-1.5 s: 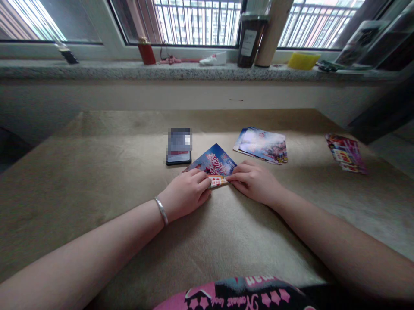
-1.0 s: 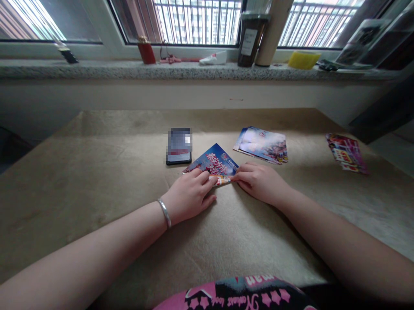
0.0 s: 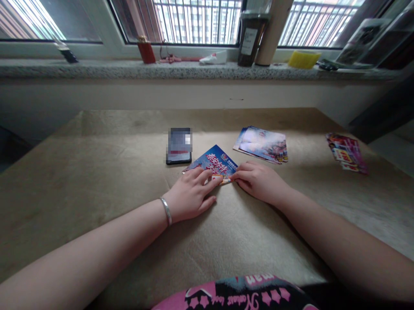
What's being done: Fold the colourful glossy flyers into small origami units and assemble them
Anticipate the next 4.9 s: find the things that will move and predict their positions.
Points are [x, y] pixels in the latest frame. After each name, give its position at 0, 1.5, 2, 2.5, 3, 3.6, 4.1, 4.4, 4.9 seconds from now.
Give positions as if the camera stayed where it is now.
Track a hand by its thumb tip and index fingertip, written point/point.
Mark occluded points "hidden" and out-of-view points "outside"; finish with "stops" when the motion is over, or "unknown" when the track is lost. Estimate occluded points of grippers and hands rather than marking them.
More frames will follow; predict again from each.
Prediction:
right hand: [237, 179]/[232, 181] [235, 185]/[224, 186] [235, 184]/[229, 186] [243, 180]/[237, 184] [251, 177]/[244, 182] [257, 176]/[249, 181] [257, 173]/[249, 176] [240, 184]/[232, 185] [235, 185]/[229, 187]

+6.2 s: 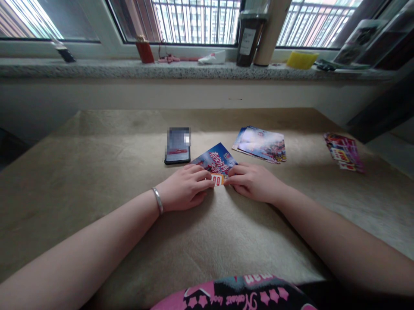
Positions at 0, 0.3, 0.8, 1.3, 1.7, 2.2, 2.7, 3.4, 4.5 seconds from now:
blue and red folded glossy flyer: [217, 165] [217, 165] [218, 167] [218, 166] [218, 166] [220, 169] [220, 168] [230, 174] [225, 174]
left hand: [206, 192]/[214, 188] [202, 191]/[208, 191] [193, 192]/[201, 196] [196, 190]/[207, 191] [197, 189]/[207, 193] [193, 188]/[200, 196] [201, 187]/[203, 191] [210, 188]/[223, 189] [206, 183]/[208, 175]
right hand: [234, 183]/[226, 186] [235, 184]/[226, 186] [235, 184]/[226, 186] [232, 188]/[223, 187] [236, 186]/[225, 188] [254, 178]/[247, 185] [259, 177]/[255, 185] [248, 173]/[234, 170] [240, 184]/[236, 168]

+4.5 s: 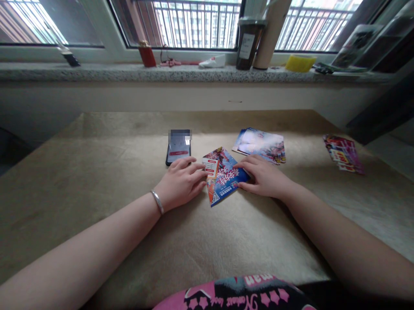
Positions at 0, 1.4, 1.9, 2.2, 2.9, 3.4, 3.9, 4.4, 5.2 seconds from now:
blue and red folded glossy flyer: [223, 175] [227, 172] [231, 171] [232, 169] [232, 170] [232, 171] [228, 165] [227, 169] [224, 170]
left hand: [206, 183]/[208, 176] [207, 188]/[209, 188] [208, 190]/[217, 182] [211, 195]/[218, 187] [212, 199]/[220, 189] [211, 196]/[219, 188] [210, 196]/[220, 188] [208, 194]/[220, 189] [208, 192]/[218, 188]
right hand: [238, 185]/[234, 169] [239, 177]/[241, 182] [241, 173]/[246, 176] [242, 168]/[246, 172] [240, 170]/[242, 171] [241, 168]/[242, 171] [222, 181]/[221, 181] [223, 180]/[227, 179] [222, 179]/[226, 179]

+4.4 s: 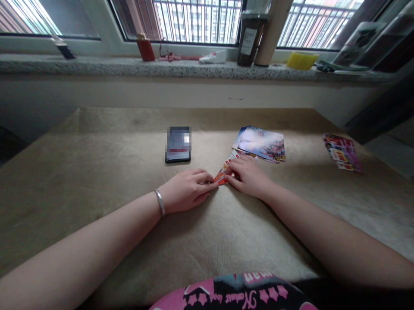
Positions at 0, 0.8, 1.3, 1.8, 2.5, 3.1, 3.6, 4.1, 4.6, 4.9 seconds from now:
left hand: [209, 192]/[221, 187] [210, 191]/[219, 186] [211, 190]/[216, 189] [205, 190]/[212, 193] [207, 192]/[217, 187] [207, 191]/[215, 186] [209, 193]/[216, 187] [203, 191]/[212, 190] [205, 191]/[216, 187] [204, 190]/[215, 185]
right hand: [225, 177]/[229, 177] [223, 177]/[228, 177] [223, 178]/[228, 177] [223, 179]/[227, 177] [224, 177]/[221, 176] [222, 186]/[215, 187] [227, 183]/[222, 185] [228, 183]/[225, 186] [225, 184]/[217, 185] [226, 184]/[220, 185]

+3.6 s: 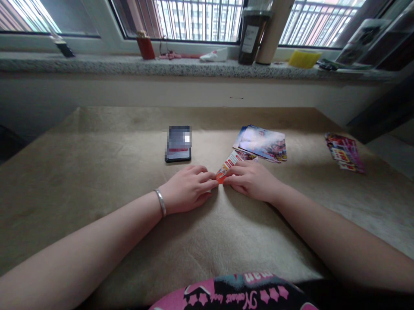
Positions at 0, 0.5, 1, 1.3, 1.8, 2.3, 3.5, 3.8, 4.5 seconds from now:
right hand: [229, 183]/[224, 185] [230, 183]/[227, 186] [227, 183]/[219, 185] [229, 183]/[222, 184] [236, 182]/[229, 185] [229, 182]/[221, 182] [251, 181]/[249, 186] [257, 182]/[255, 187] [237, 175]/[235, 170]

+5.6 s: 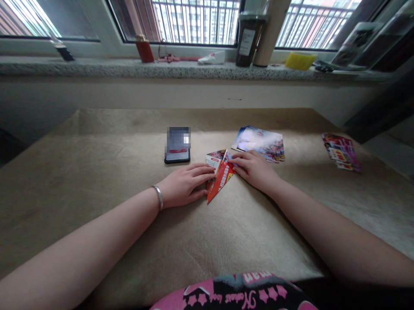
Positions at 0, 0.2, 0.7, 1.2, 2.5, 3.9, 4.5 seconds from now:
blue and red folded glossy flyer: [221, 172] [221, 172] [219, 176] [223, 174] [221, 184] [221, 177] [220, 169]
left hand: [207, 191]/[218, 177] [207, 188]/[218, 178] [210, 188]/[221, 182] [208, 189]/[220, 182] [208, 182]/[215, 162] [200, 182]/[205, 177] [200, 180]/[202, 179]
right hand: [234, 167]/[228, 163] [234, 167]/[228, 162] [229, 172]/[225, 163] [243, 156]/[240, 169] [232, 185]/[220, 179] [245, 183]/[232, 179] [244, 178]/[234, 179]

